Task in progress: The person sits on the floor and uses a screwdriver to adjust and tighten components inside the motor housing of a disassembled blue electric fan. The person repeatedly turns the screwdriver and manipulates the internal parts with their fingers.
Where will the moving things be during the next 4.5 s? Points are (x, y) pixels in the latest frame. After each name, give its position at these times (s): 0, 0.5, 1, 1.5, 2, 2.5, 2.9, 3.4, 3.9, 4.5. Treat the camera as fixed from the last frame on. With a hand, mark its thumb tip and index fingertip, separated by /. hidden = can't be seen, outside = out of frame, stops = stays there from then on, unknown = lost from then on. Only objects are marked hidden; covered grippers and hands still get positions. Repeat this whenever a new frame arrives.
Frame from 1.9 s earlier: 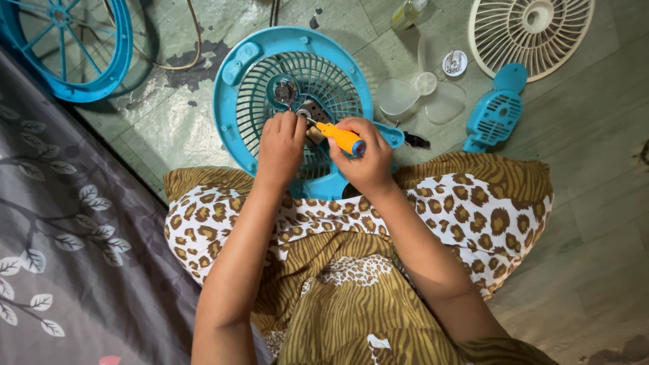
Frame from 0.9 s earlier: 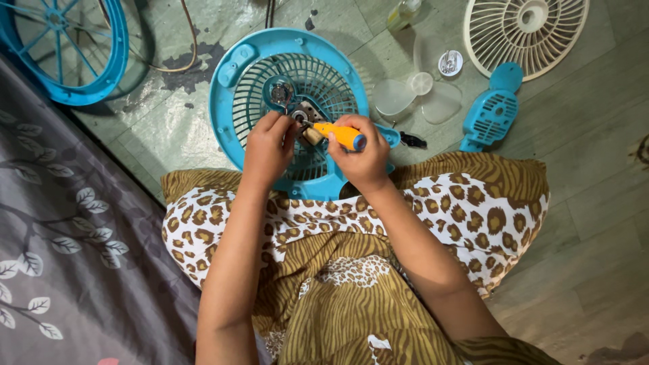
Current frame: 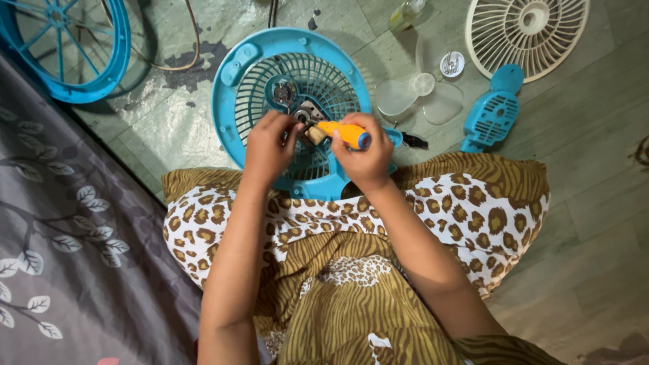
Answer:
orange-handled screwdriver: (343, 133) (322, 164) (313, 162) (311, 161) (309, 160) (305, 163) (302, 162) (304, 164) (303, 161) (316, 152)
left hand: (300, 127)/(294, 125) (292, 147)/(284, 118) (298, 141)/(285, 122) (299, 135)/(290, 120) (295, 132)/(292, 120) stops
right hand: (335, 131)/(350, 120) (318, 172)/(329, 161) (311, 169)/(318, 161) (309, 167)/(314, 161) (308, 165)/(311, 159) (305, 168)/(306, 161) (301, 168)/(302, 159) (302, 168)/(305, 160) (301, 166)/(304, 158) (315, 156)/(320, 148)

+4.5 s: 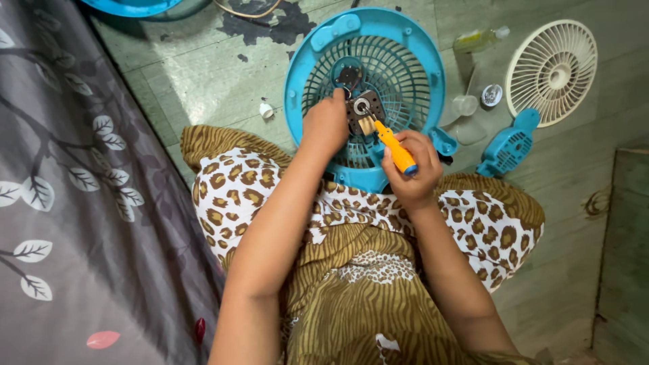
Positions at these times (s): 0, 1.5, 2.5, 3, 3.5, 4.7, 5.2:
orange-handled screwdriver: (392, 145) (408, 143) (411, 140) (409, 141) (429, 120) (408, 136) (409, 137)
left hand: (339, 115)/(338, 99) (341, 124)/(335, 106) (340, 126)/(334, 107) (339, 126)/(333, 108) (338, 125)/(332, 106) (370, 119)/(337, 107) (360, 114)/(332, 106)
right hand: (387, 148)/(401, 142) (401, 144)/(418, 139) (403, 141)/(422, 134) (403, 142)/(419, 136) (425, 117)/(441, 114) (406, 151)/(422, 146) (405, 150)/(421, 146)

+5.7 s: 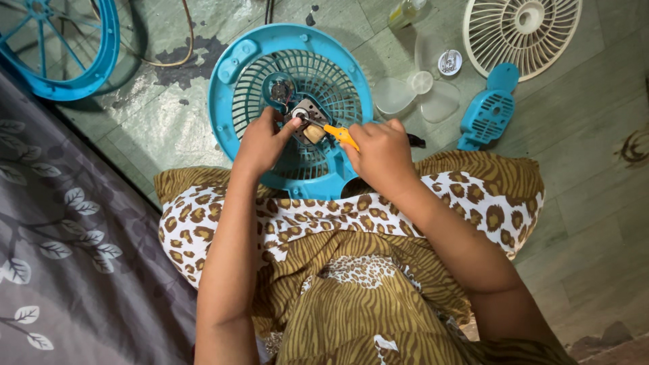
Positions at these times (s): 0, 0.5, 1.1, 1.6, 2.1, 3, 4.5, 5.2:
orange-handled screwdriver: (341, 135) (342, 136) (353, 130) (354, 133) (352, 132) (353, 128) stops
right hand: (342, 147)/(354, 141) (342, 148)/(354, 141) (353, 143)/(367, 139) (359, 149)/(363, 132) (358, 147)/(360, 131) (359, 143)/(360, 128) stops

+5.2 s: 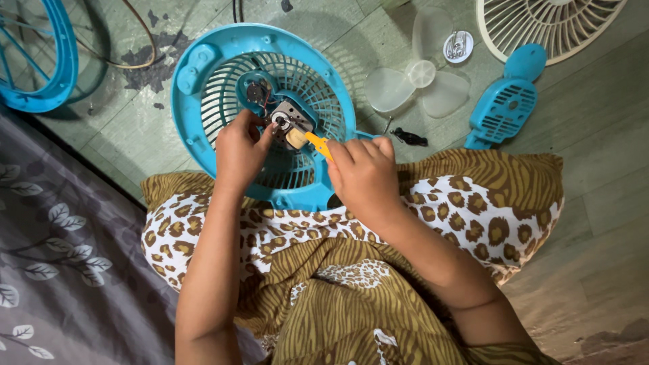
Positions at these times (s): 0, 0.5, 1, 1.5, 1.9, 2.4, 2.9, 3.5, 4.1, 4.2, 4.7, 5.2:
orange-handled screwdriver: (321, 146) (320, 147) (314, 146) (306, 143) (297, 144) (431, 134) (478, 138) (468, 135) (467, 124) (469, 125) (469, 125) (311, 161)
blue fan housing with motor: (265, 114) (265, 114) (265, 114) (265, 114) (265, 114) (265, 114) (276, 91) (195, 146) (202, 160) (206, 159) (220, 119) (230, 151)
left hand: (274, 128)/(260, 128) (275, 126)/(260, 128) (275, 122)/(260, 126) (274, 118)/(260, 121) (275, 113)/(261, 115) (175, 95)/(130, 87) (189, 64)/(197, 64) (91, 135)/(91, 130) (186, 184)/(165, 188) (201, 189)/(173, 191) (138, 152)/(137, 126) (119, 43)/(125, 21)
right hand: (328, 162)/(328, 146) (327, 163)/(328, 147) (323, 163)/(322, 147) (319, 163)/(318, 156) (312, 157)/(311, 154) (422, 148)/(420, 138) (468, 152)/(463, 146) (460, 149)/(452, 146) (458, 138)/(449, 135) (459, 139)/(450, 136) (458, 136)/(451, 134) (301, 190)/(310, 149)

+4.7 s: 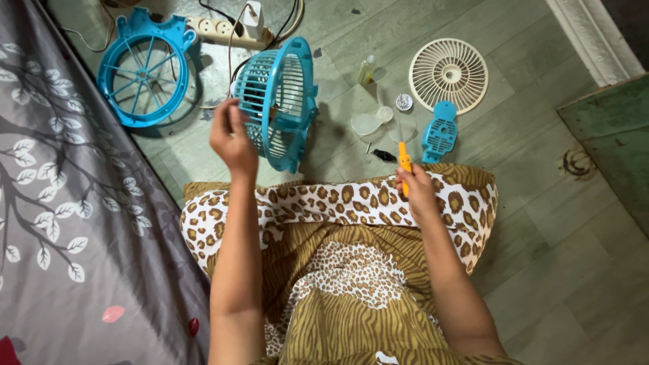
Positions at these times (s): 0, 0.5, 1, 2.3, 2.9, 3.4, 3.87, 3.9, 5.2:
orange-handled screwdriver: (405, 161) (319, 81) (287, 82) (287, 79) (287, 79) (287, 78) (340, 77) (345, 80) (356, 137)
blue fan housing with motor: (276, 103) (278, 113) (279, 114) (280, 115) (280, 115) (275, 115) (276, 114) (276, 114) (305, 138)
left hand: (236, 110)/(239, 103) (233, 93)/(237, 90) (240, 91)/(242, 87) (240, 95)/(240, 87) (239, 93)/(241, 90) (224, 95)/(221, 86) (292, 160)/(220, 130) (293, 160)/(221, 130) (259, 130)/(258, 136)
right hand: (401, 168)/(397, 171) (313, 100)/(319, 77) (288, 104)/(293, 79) (288, 101)/(294, 80) (289, 101)/(295, 77) (288, 100)/(294, 76) (332, 96)/(327, 77) (337, 97)/(332, 79) (355, 149)/(362, 136)

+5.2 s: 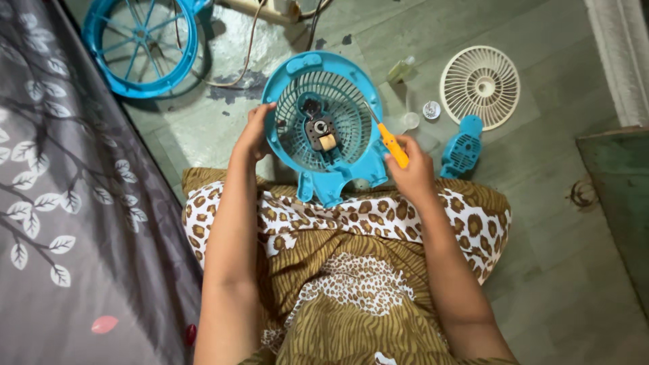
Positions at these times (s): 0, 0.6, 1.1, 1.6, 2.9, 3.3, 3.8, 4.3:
orange-handled screwdriver: (389, 141) (359, 123) (350, 126) (351, 124) (354, 122) (344, 127) (367, 121) (347, 134)
left hand: (273, 106)/(268, 108) (284, 112)/(248, 98) (282, 103)/(267, 96) (282, 104)/(266, 97) (286, 108)/(270, 97) (284, 107)/(268, 95) (288, 129)/(255, 102) (274, 138)/(266, 116)
right hand: (386, 154)/(396, 140) (359, 121)/(368, 111) (350, 127)/(361, 117) (350, 124)/(361, 115) (353, 120)/(365, 114) (340, 128)/(351, 118) (374, 118)/(386, 110) (347, 134)/(360, 125)

